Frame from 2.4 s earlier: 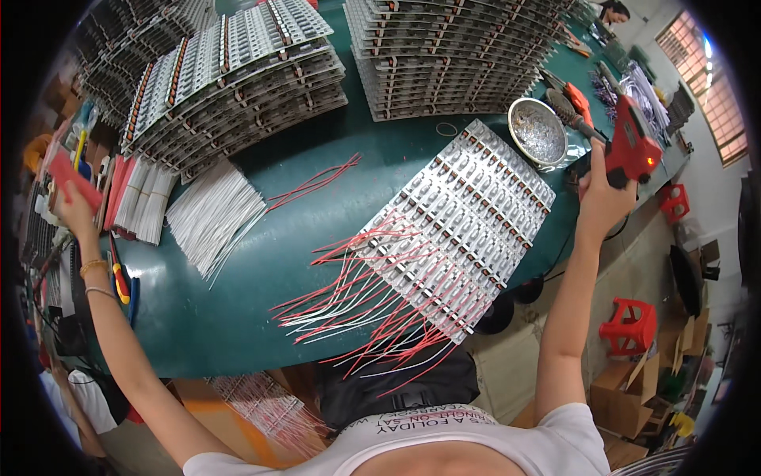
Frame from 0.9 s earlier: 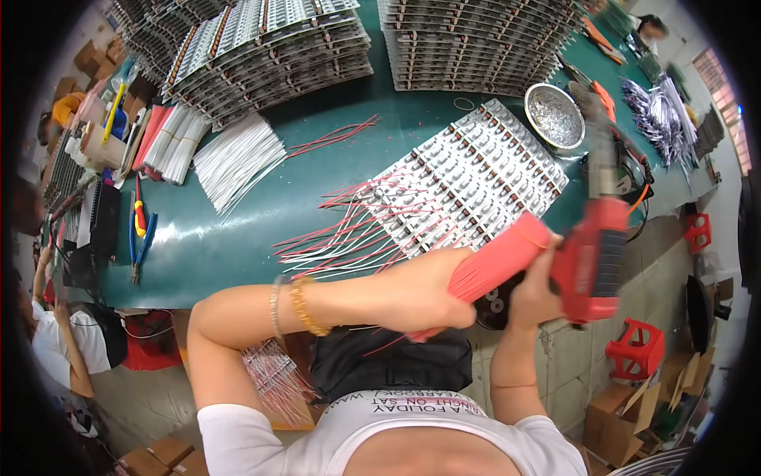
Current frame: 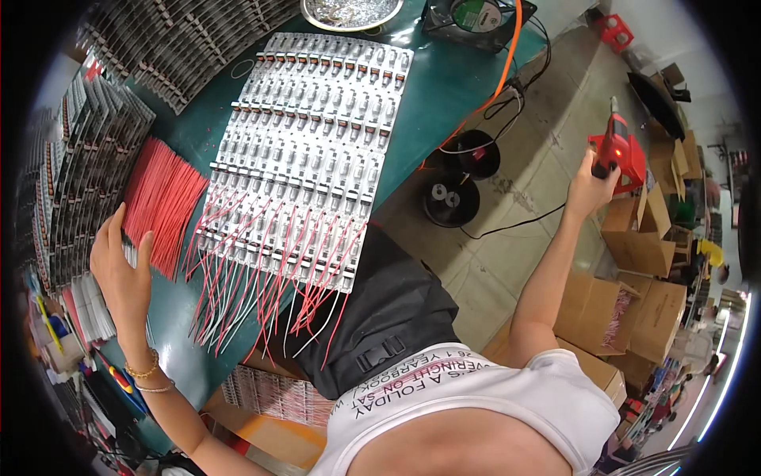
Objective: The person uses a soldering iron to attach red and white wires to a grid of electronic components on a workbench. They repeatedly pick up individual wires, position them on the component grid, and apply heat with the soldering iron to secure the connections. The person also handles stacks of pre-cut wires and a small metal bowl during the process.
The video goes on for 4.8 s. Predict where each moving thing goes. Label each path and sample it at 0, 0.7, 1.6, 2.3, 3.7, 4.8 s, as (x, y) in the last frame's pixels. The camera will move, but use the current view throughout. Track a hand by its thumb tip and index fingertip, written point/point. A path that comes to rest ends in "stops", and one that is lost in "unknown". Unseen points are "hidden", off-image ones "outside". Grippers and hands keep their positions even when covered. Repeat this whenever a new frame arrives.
red soldering gun: (614, 149) (621, 171) (612, 194) (614, 197) (639, 241) (604, 223)
bundle of red wires: (160, 202) (148, 190) stops
left hand: (141, 236)/(119, 204) (236, 116)/(230, 90) (317, 10)/(303, 16) (319, 19)/(308, 21) (491, 159)/(476, 155) (381, 327)/(354, 268)
right hand: (592, 153)/(601, 154) (591, 166)/(590, 172) (580, 178)/(575, 179) (580, 179)/(579, 177) (610, 213)/(625, 206) (554, 230)/(569, 184)

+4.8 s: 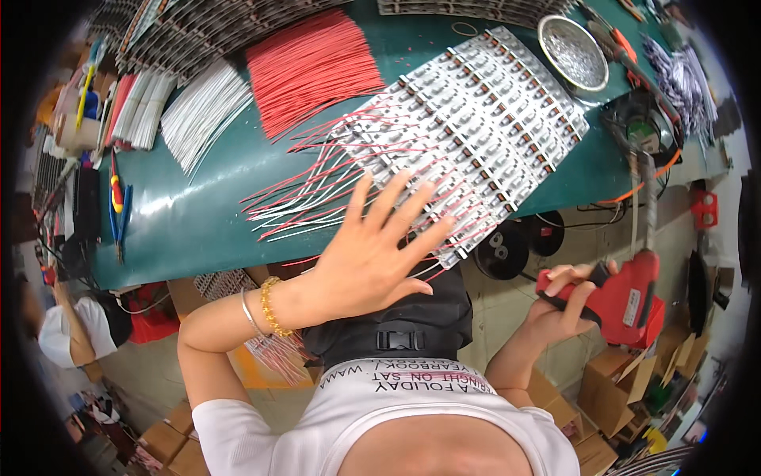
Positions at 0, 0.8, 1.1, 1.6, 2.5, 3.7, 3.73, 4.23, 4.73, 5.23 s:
red soldering gun: (624, 295) (594, 181) (603, 192) (605, 200) (625, 227) (579, 162) (580, 163) (577, 162) (591, 168) (564, 148)
small bunch of white wires: hidden hidden hidden (224, 105) (249, 131) (339, 104) (342, 106) (339, 117) (362, 129) (369, 121)
left hand: (423, 290)/(445, 224) (234, 124)/(237, 98) (234, 116)/(243, 99) (227, 104)/(219, 109) (238, 126)/(233, 125) (337, 81)/(336, 79) (340, 85)/(340, 81) (340, 90)/(332, 92) (358, 112)/(348, 115) (366, 106)/(346, 116)
right hand: (591, 282)/(611, 259) (551, 202)/(562, 161) (558, 208)/(572, 174) (565, 214)/(579, 183) (597, 243)/(598, 208) (542, 194)/(539, 161) (541, 194)/(538, 162) (536, 198)/(536, 167) (553, 201)/(547, 168) (558, 185)/(533, 171)

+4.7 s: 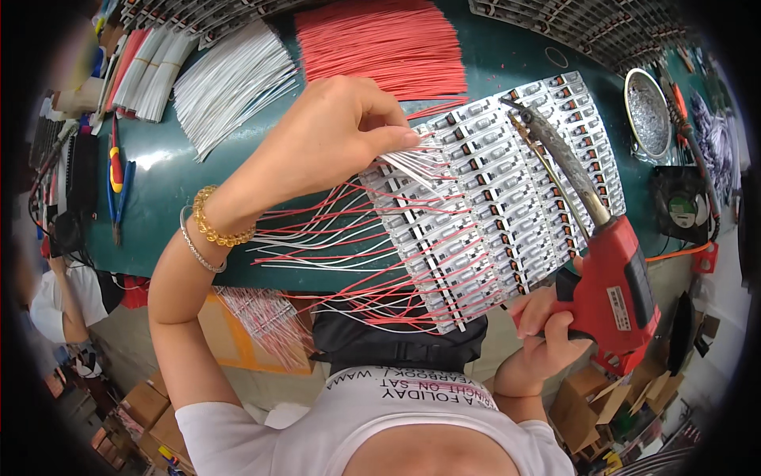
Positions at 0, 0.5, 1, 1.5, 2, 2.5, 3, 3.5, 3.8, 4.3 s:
red soldering gun: (614, 280) (599, 256) (587, 259) (594, 270) (596, 283) (582, 282) (590, 290) (587, 291) (581, 294) (589, 301)
small bunch of white wires: (402, 159) (410, 150) (410, 149) (410, 140) (392, 153) (394, 155) (392, 152) (408, 170) (414, 172) (401, 166)
left hand: (401, 139)/(389, 137) (411, 131)/(386, 135) (410, 131)/(387, 135) (408, 127)/(395, 125) (414, 149)/(401, 142) (413, 145)/(401, 141) (418, 143)/(410, 135) (422, 166)/(412, 160) stops
right hand: (567, 305)/(575, 251) (577, 306)/(561, 250) (555, 306)/(549, 271) (550, 323)/(561, 264) (563, 332)/(560, 267) (546, 330)/(551, 283) (553, 336)/(555, 273) (556, 336)/(549, 281) (554, 334)/(551, 288) (555, 342)/(553, 281)

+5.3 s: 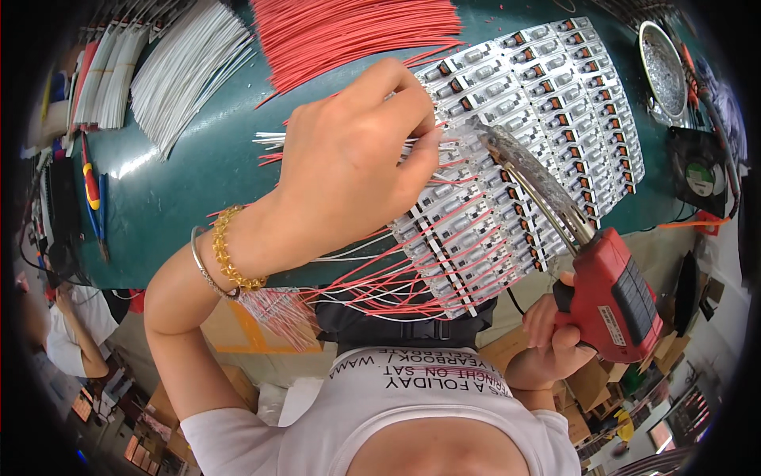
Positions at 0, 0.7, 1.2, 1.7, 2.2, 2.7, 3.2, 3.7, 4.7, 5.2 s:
red soldering gun: (608, 289) (603, 300) (608, 302) (615, 305) (608, 308) (609, 310) (610, 315) (602, 307) (612, 313) (617, 318)
small bunch of white wires: (407, 148) (420, 162) (426, 162) (422, 174) (432, 180) (433, 182) (432, 185) (435, 183) (418, 173) (423, 181)
left hand: (417, 135)/(413, 132) (431, 152)/(426, 146) (431, 149)/(427, 146) (443, 165)/(439, 156) (438, 168)/(437, 165) (441, 166)/(438, 164) (446, 165)/(440, 166) (444, 163)/(438, 164) (449, 163)/(451, 152) (438, 161)/(436, 162)
right hand: (581, 334)/(570, 270) (573, 344)/(566, 281) (573, 346)/(571, 277) (583, 352)/(576, 276) (579, 354)/(575, 281) (575, 359)/(570, 285) (572, 362)/(569, 290) (578, 344)/(566, 294) (582, 352)/(574, 283) (588, 360)/(576, 291)

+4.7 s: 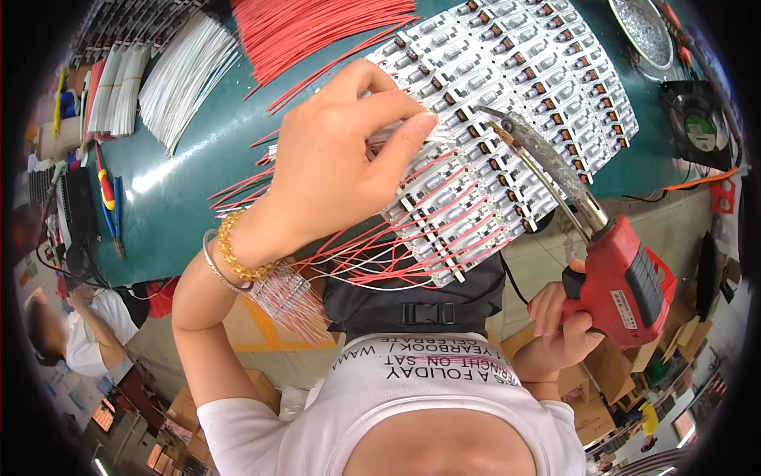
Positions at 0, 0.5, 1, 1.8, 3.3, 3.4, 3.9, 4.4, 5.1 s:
red soldering gun: (618, 277) (626, 285) (609, 301) (611, 303) (598, 306) (600, 310) (611, 320) (598, 318) (615, 332)
small bunch of white wires: (383, 140) (374, 140) hidden hidden hidden hidden (415, 203) (435, 214) (426, 228)
left hand: (412, 128)/(413, 117) (387, 120)/(383, 120) (424, 146)/(416, 156) (429, 145)/(420, 152) (435, 162)/(433, 174) (436, 162)/(433, 176) (441, 171)/(433, 174) (447, 180)/(444, 183) (452, 193)/(449, 196)
right hand: (585, 323)/(575, 249) (594, 334)/(580, 260) (571, 352)/(566, 272) (568, 351)/(570, 269) (560, 351)/(564, 276) (561, 354)/(565, 277) (573, 364)/(573, 282) (565, 358)/(563, 299) (579, 371)/(569, 317)

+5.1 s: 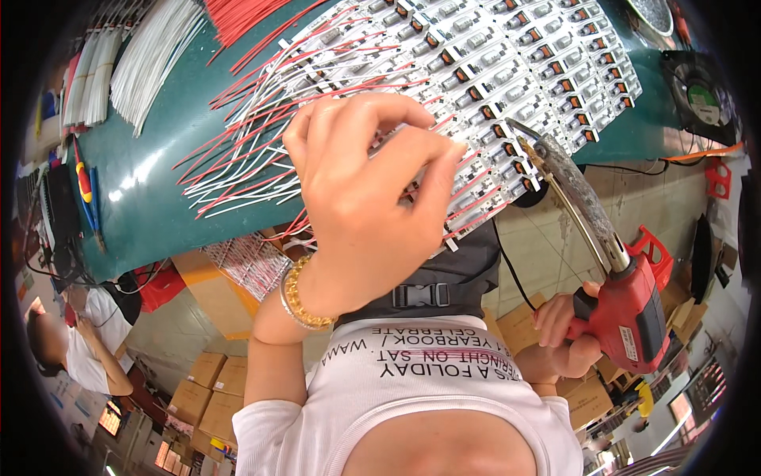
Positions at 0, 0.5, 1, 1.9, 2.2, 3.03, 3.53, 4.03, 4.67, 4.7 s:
red soldering gun: (627, 309) (604, 312) (613, 305) (600, 327) (605, 328) (609, 323) (615, 326) (604, 327) (626, 322) (629, 319)
small bunch of white wires: (410, 190) (426, 194) (426, 193) hidden hidden hidden hidden hidden hidden hidden
left hand: (440, 150)/(435, 152) (444, 158)/(441, 160) (443, 153)/(440, 156) (458, 163)/(458, 171) (459, 164)/(456, 171) (462, 172)/(465, 167) (464, 186)/(470, 181) (464, 182)/(467, 184) (428, 163)/(427, 161) (382, 138)/(372, 130)
right hand: (589, 354)/(575, 293) (566, 355)/(567, 288) (577, 352)/(576, 268) (560, 367)/(561, 303) (567, 368)/(574, 292) (572, 364)/(577, 277) (576, 366)/(581, 284) (578, 357)/(570, 297) (586, 361)/(591, 279) (589, 361)/(591, 276)

